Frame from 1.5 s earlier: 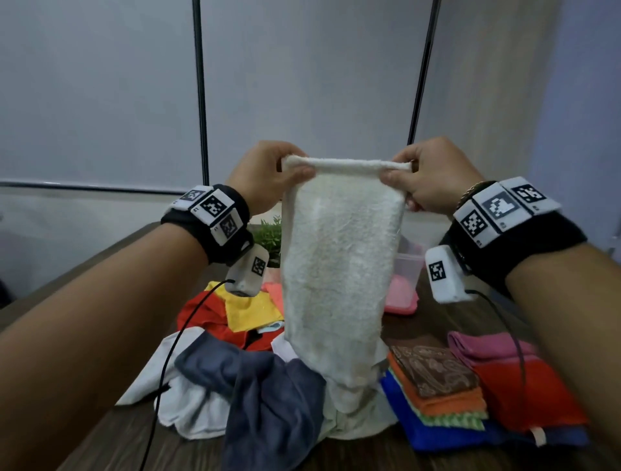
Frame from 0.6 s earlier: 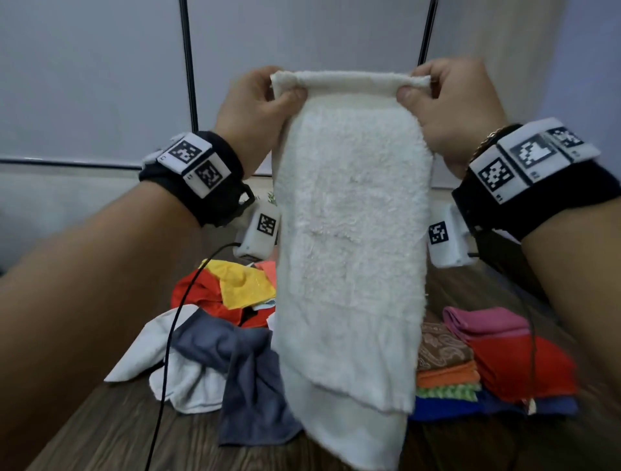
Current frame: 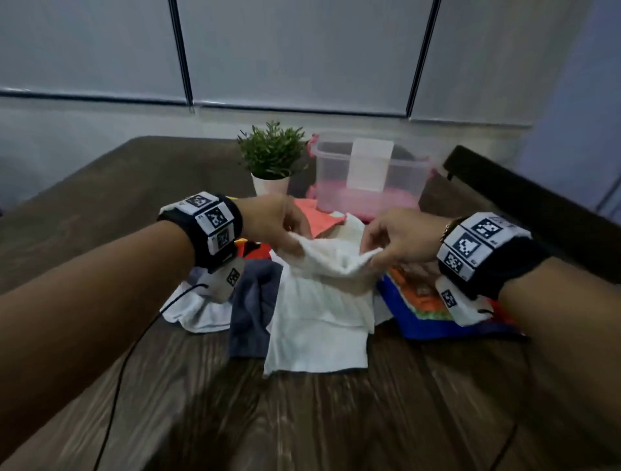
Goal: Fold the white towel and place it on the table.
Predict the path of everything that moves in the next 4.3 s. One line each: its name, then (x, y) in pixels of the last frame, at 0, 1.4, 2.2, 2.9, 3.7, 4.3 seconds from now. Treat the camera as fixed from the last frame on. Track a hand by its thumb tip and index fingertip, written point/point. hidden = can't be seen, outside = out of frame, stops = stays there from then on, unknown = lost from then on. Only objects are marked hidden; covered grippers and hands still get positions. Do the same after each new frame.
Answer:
white towel: (322, 301) (335, 328) (339, 356) (375, 270) (536, 325) (552, 393)
left hand: (299, 256)/(304, 249) (306, 287)/(315, 274) (320, 333)/(324, 310) (339, 254)/(334, 233) (440, 314)/(441, 300) (483, 280)/(460, 250)
right hand: (368, 268)/(365, 261) (360, 302)/(359, 282) (340, 347)/(346, 314) (369, 239)/(372, 222) (499, 282)/(500, 280) (463, 373)/(509, 370)

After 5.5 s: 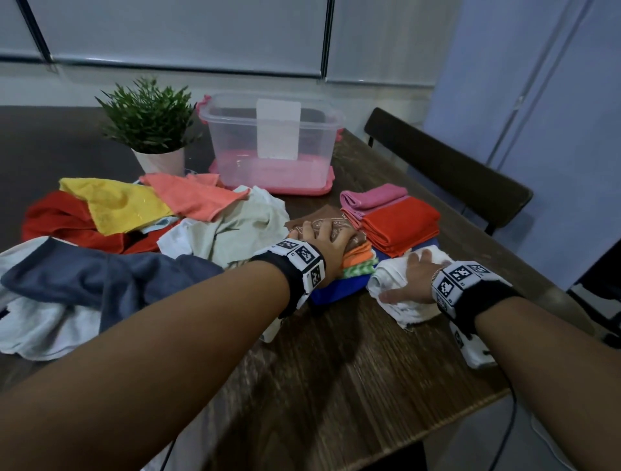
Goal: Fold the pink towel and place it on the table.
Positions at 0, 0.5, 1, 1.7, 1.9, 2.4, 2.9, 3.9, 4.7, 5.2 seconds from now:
white towel: (408, 287) (353, 317) stops
coral pink towel: (194, 194) (194, 194) (187, 186) (182, 159) (203, 172) (223, 141) (222, 156) (195, 263) (180, 203) (236, 245)
left hand: (343, 275)/(348, 232) (287, 218)/(287, 203) (219, 214)/(215, 222) (194, 114)/(196, 100) (173, 148)/(180, 138) (137, 102)/(139, 116) (95, 48)/(96, 58) (158, 125)/(159, 136) (74, 38)/(64, 37) (98, 78)/(100, 82)
right hand: (380, 295)/(419, 250) (287, 308)/(302, 287) (250, 303)/(262, 280) (196, 125)/(193, 82) (223, 105)/(217, 102) (277, 12)/(285, 45) (277, 39)/(281, 54) (256, 120)/(268, 130) (265, 67)/(254, 69) (292, 106)/(300, 100)

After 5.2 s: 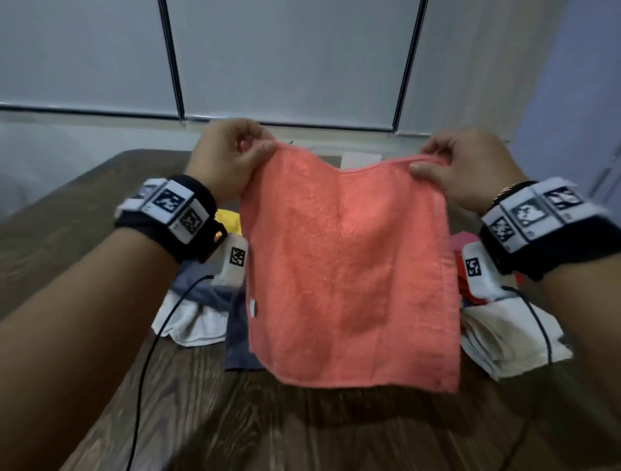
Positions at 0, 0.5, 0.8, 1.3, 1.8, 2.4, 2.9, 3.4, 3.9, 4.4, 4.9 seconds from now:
coral pink towel: (349, 272) (332, 350) (330, 351) (359, 288) (344, 254) (340, 177) (342, 331) (348, 151) (344, 324) (336, 305) (332, 308)
left hand: (275, 145)/(274, 148) (278, 304)/(276, 303) (267, 286)/(266, 282) (320, 239)/(308, 217) (327, 167)/(316, 162) (315, 71)/(307, 72) (328, 285)/(324, 280) (318, 67)/(317, 66) (316, 315)/(316, 313) (302, 272)/(303, 271) (336, 311)/(322, 304)
right hand: (408, 167)/(414, 163) (383, 350)/(388, 339) (356, 312)/(361, 309) (354, 201)/(336, 186) (370, 172)/(380, 175) (384, 77)/(387, 71) (403, 303)/(393, 310) (411, 87)/(408, 77) (399, 327)/(400, 325) (364, 268)/(358, 259) (356, 350)/(357, 329)

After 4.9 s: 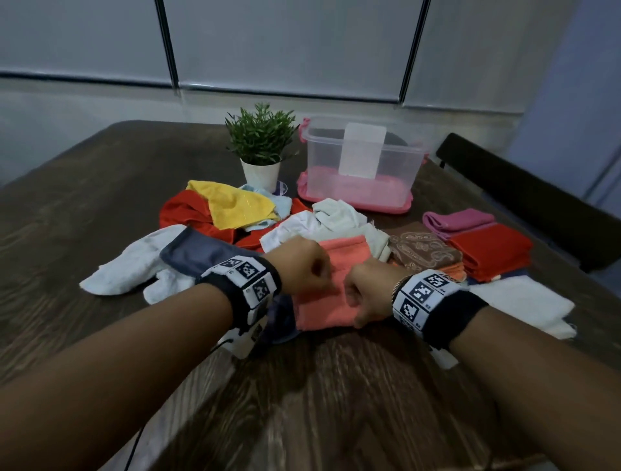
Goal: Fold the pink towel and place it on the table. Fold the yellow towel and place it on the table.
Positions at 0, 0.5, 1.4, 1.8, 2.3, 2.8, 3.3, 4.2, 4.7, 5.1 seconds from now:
coral pink towel: (332, 285) (343, 302) (347, 318) (352, 316) (391, 223) (465, 178) (467, 184) (451, 222) (479, 205) (479, 205)
left hand: (336, 287)/(321, 281) (336, 311)/(329, 307) (329, 314)/(323, 295) (335, 307)/(338, 293) (357, 207)/(354, 210) (417, 179)/(410, 180) (427, 284)/(420, 231) (426, 284)/(418, 235) (384, 210)/(386, 211) (237, 233)/(231, 215)
right hand: (356, 327)/(357, 306) (362, 324)/(370, 309) (363, 303)/(355, 285) (353, 318)/(345, 291) (410, 209)/(414, 191) (478, 175)/(510, 155) (483, 183)/(508, 164) (439, 219)/(460, 207) (404, 210)/(409, 204) (322, 303)/(305, 250)

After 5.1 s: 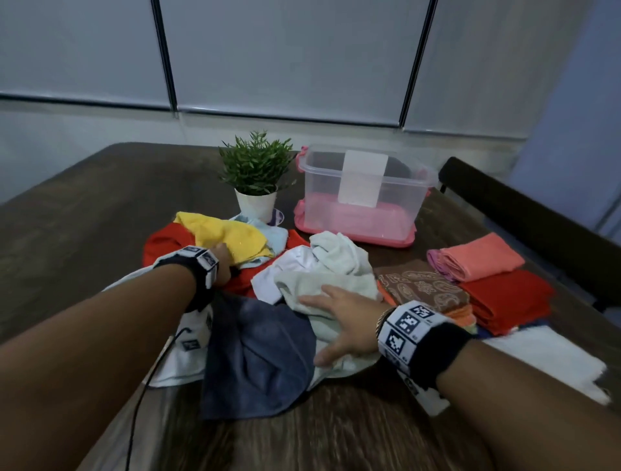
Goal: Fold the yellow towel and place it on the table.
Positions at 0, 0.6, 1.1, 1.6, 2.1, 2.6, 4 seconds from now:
yellow towel: (225, 236) (253, 204) (309, 221) (365, 250) (346, 194) (325, 342) (322, 339)
left hand: (227, 271)/(222, 250) (244, 167)/(247, 171) (326, 134)/(337, 131) (318, 216)/(310, 216) (255, 110)/(248, 111) (256, 353)/(257, 336) (278, 275)/(274, 259)
right hand: (318, 363)/(300, 297) (320, 377)/(298, 313) (338, 179)/(343, 178) (426, 112)/(424, 131) (467, 75)/(452, 90) (422, 347)/(444, 351) (321, 291)/(322, 269)

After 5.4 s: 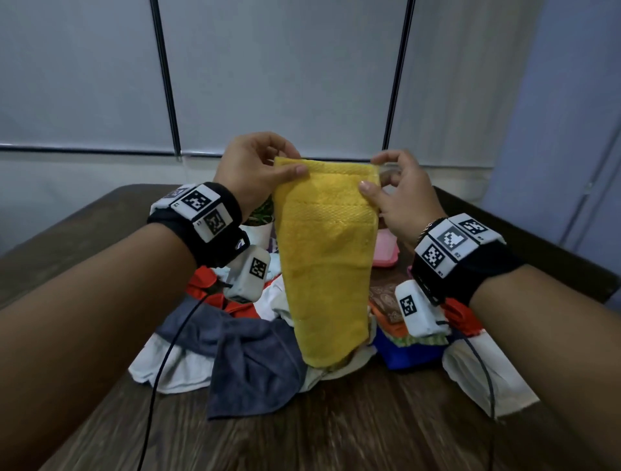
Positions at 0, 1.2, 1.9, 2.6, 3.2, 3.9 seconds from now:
yellow towel: (327, 257) (334, 225) (347, 401) (332, 399) (362, 393) (351, 393)
left hand: (313, 168)/(299, 160) (312, 146)/(310, 145) (318, 358)/(318, 357) (351, 401)/(335, 384) (339, 397)/(345, 375) (342, 383)/(337, 360)
right hand: (361, 181)/(370, 168) (382, 184)/(382, 174) (391, 366)/(382, 358) (359, 454)/(358, 412) (379, 386)/(377, 385) (351, 390)/(355, 368)

